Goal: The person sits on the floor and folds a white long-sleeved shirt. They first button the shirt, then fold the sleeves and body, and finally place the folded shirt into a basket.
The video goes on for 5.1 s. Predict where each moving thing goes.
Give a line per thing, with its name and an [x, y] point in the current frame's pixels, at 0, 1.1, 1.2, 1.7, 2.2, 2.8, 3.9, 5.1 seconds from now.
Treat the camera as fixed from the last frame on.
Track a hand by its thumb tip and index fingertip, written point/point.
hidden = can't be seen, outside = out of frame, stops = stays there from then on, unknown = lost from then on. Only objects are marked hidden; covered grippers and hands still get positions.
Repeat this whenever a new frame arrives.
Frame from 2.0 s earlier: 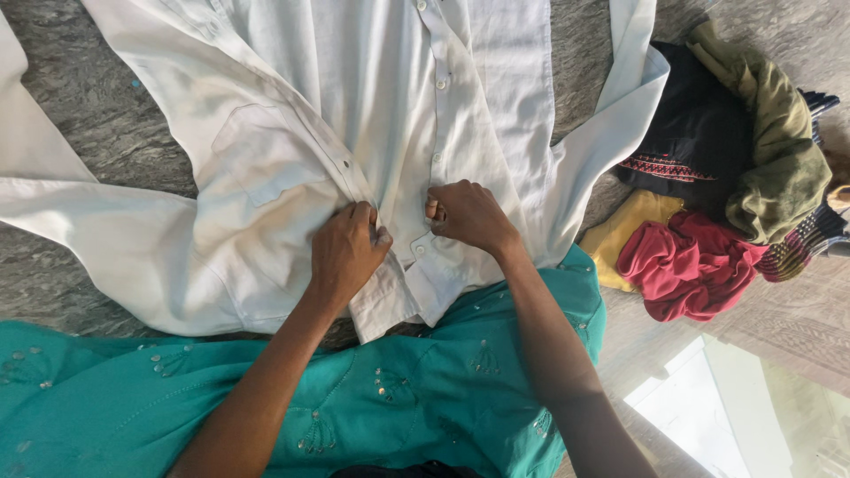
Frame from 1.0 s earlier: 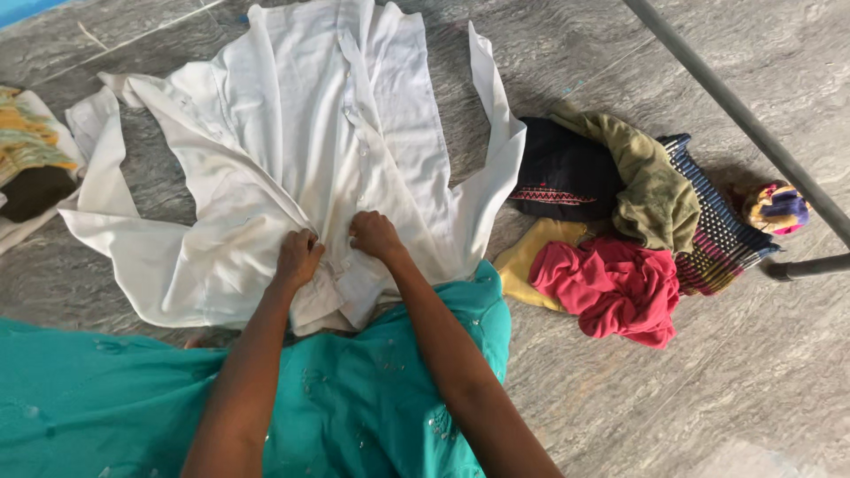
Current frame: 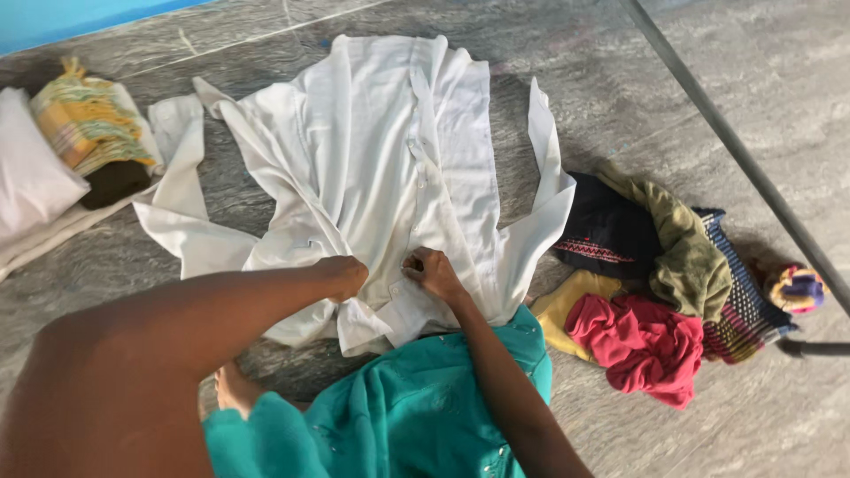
white long-sleeved shirt: [375, 199] [374, 157] [373, 159] [375, 159] [375, 155] [375, 153] [372, 169] [380, 164]
left hand: [346, 291]/[349, 287] [385, 241]/[385, 246] [384, 239]/[385, 244] [384, 243]/[384, 241] [382, 244]/[382, 236] [389, 238]/[383, 231] [400, 281]/[382, 290] [379, 221]/[381, 223]
right hand: [407, 270]/[411, 264] [398, 236]/[396, 232] [398, 237]/[397, 232] [396, 236]/[397, 233] [397, 235]/[397, 226] [393, 235]/[393, 228] [415, 252]/[419, 251] [397, 212]/[402, 209]

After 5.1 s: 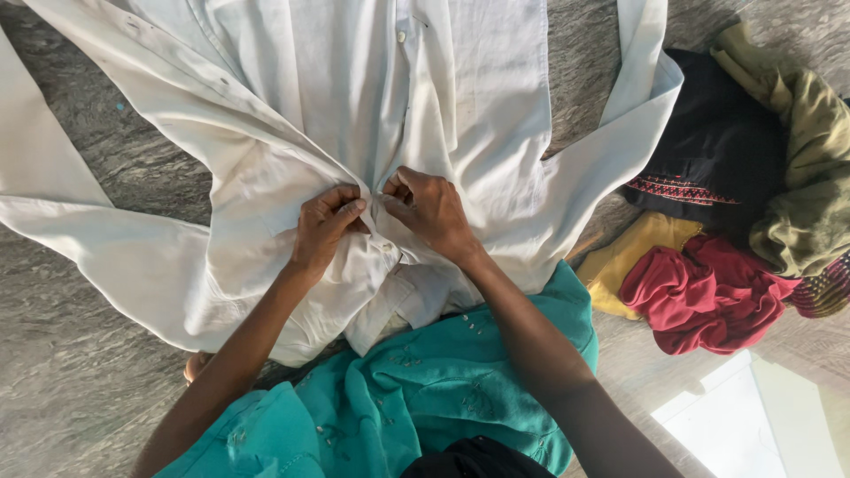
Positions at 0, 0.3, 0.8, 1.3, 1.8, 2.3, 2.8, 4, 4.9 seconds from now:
left hand: [360, 202]/[366, 199] [362, 204]/[365, 194] [359, 204]/[364, 192] [360, 206]/[367, 197] [365, 207]/[364, 206] [357, 203]/[366, 205] [366, 212]/[363, 204] [361, 214]/[362, 212] [360, 260]/[346, 243]
right hand: [386, 200]/[394, 192] [382, 200]/[391, 193] [385, 195]/[394, 185] [379, 197]/[387, 193] [379, 200]/[385, 195] [380, 200]/[385, 197] [375, 205]/[378, 199] [375, 204]/[376, 209] [424, 213]/[432, 214]

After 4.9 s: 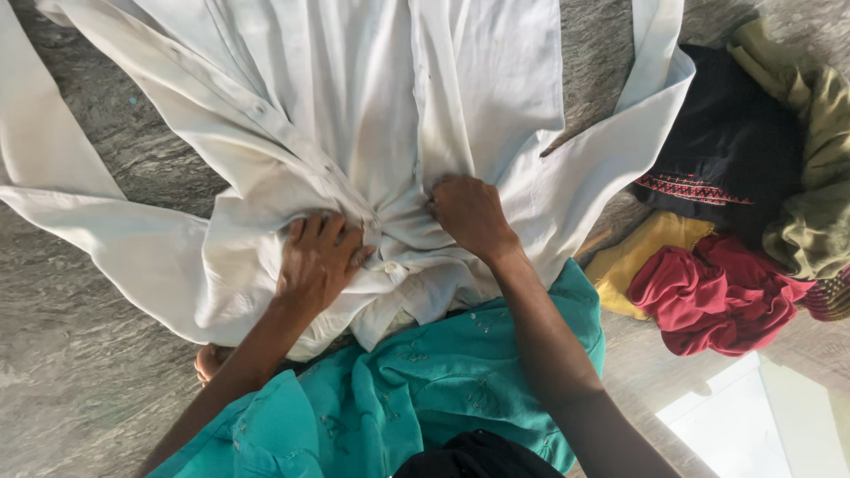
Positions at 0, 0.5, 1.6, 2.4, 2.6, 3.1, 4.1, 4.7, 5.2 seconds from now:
white long-sleeved shirt: [376, 117] [380, 160] [382, 162] [385, 161] [388, 168] stops
left hand: [369, 252]/[355, 235] [366, 316]/[344, 312] [341, 81]/[328, 28] [408, 256]/[399, 246] [408, 256]/[403, 249] [405, 249]/[402, 243] [137, 361]/[136, 374] [342, 217]/[323, 215] [354, 238]/[353, 229]
right hand: [434, 207]/[443, 207] [433, 250]/[439, 248] [423, 223]/[426, 212] [414, 243]/[424, 238] [421, 242]/[428, 236] [406, 244]/[410, 228] [412, 231]/[410, 221] [408, 232]/[408, 224] [406, 237]/[406, 221]

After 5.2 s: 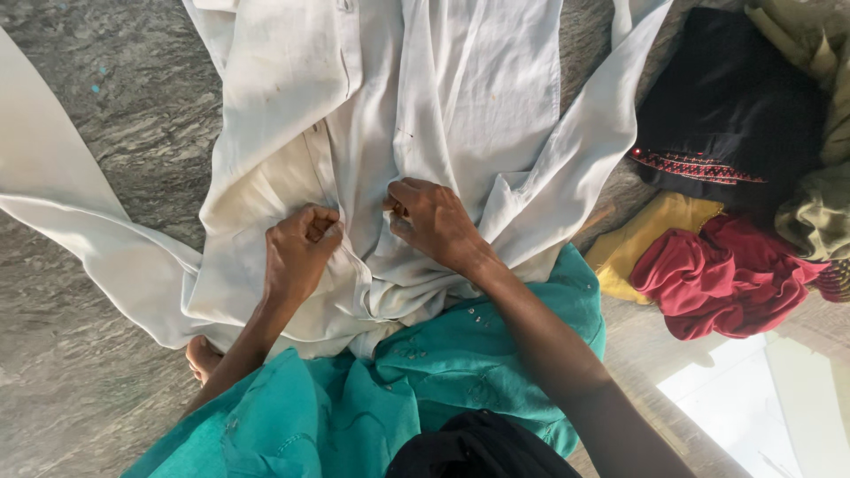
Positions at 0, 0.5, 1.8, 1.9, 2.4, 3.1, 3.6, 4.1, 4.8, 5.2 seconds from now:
white long-sleeved shirt: [372, 149] [367, 149] [367, 155] [367, 155] [368, 156] [368, 159] [368, 159] [371, 158] [370, 175] [365, 177]
left hand: [339, 225]/[337, 216] [326, 223]/[339, 220] [366, 234]/[363, 227] [366, 236]/[361, 228] [369, 236]/[359, 229] [372, 237]/[362, 220] [371, 240]/[362, 229] [365, 234]/[360, 219] [325, 241]/[301, 236] [342, 197]/[326, 182]
right hand: [394, 225]/[393, 208] [388, 228]/[387, 214] [378, 227]/[375, 215] [377, 227]/[374, 216] [374, 225]/[378, 218] [374, 229]/[379, 206] [373, 230]/[378, 211] [377, 227]/[380, 205] [412, 218]/[431, 219] [385, 188]/[383, 164]

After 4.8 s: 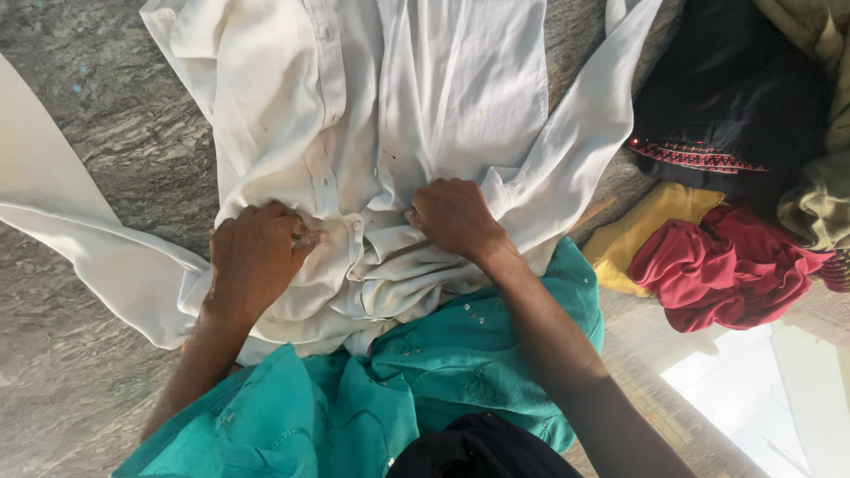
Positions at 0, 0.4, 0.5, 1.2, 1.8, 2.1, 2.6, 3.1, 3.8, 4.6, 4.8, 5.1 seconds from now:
left hand: [322, 242]/[297, 237] [338, 197]/[320, 182] [326, 197]/[316, 185] [358, 188]/[363, 187] [361, 193]/[360, 192] [362, 196]/[357, 196] [359, 199]/[360, 195] [365, 204]/[358, 198] [367, 201]/[364, 199] [369, 207]/[367, 200] stops
right hand: [410, 215]/[428, 215] [380, 186]/[377, 162] [384, 182]/[383, 163] [369, 195]/[372, 172] [366, 195]/[366, 176] [367, 197]/[366, 179] [372, 196]/[371, 182] [366, 198]/[370, 185] [373, 199]/[372, 177] [372, 196]/[370, 168] [371, 203]/[369, 166] [371, 203]/[368, 170]

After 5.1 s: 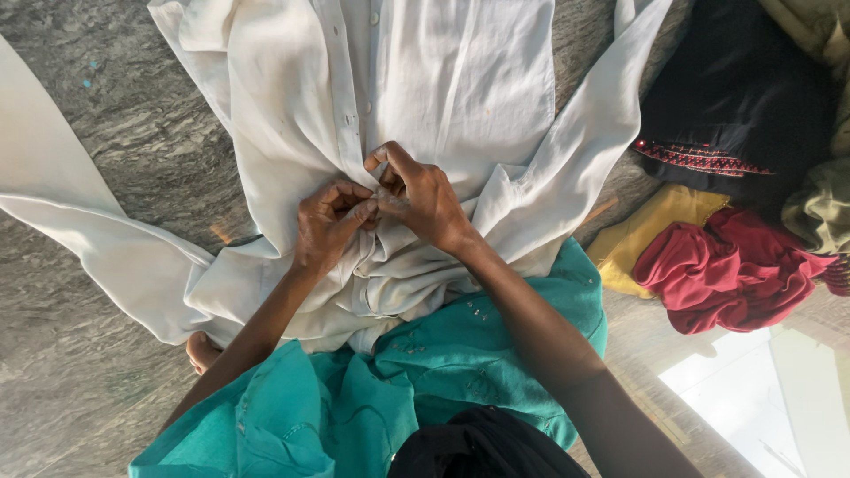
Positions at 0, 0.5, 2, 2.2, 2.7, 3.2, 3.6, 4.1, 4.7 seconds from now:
white long-sleeved shirt: [368, 179] [369, 179] [372, 222] stops
left hand: [373, 203]/[371, 199] [370, 204]/[373, 190] [365, 204]/[361, 193] [349, 183]/[352, 166] [357, 206]/[355, 184] [358, 195]/[354, 184] [369, 202]/[360, 183] [350, 198]/[357, 185] [373, 206]/[357, 185]
right hand: [376, 198]/[374, 165] [381, 194]/[382, 161] [383, 200]/[381, 182] [394, 196]/[390, 178] [389, 204]/[387, 189] [386, 207]/[388, 192] [378, 207]/[384, 195] [381, 200]/[384, 187] [379, 200]/[381, 182]

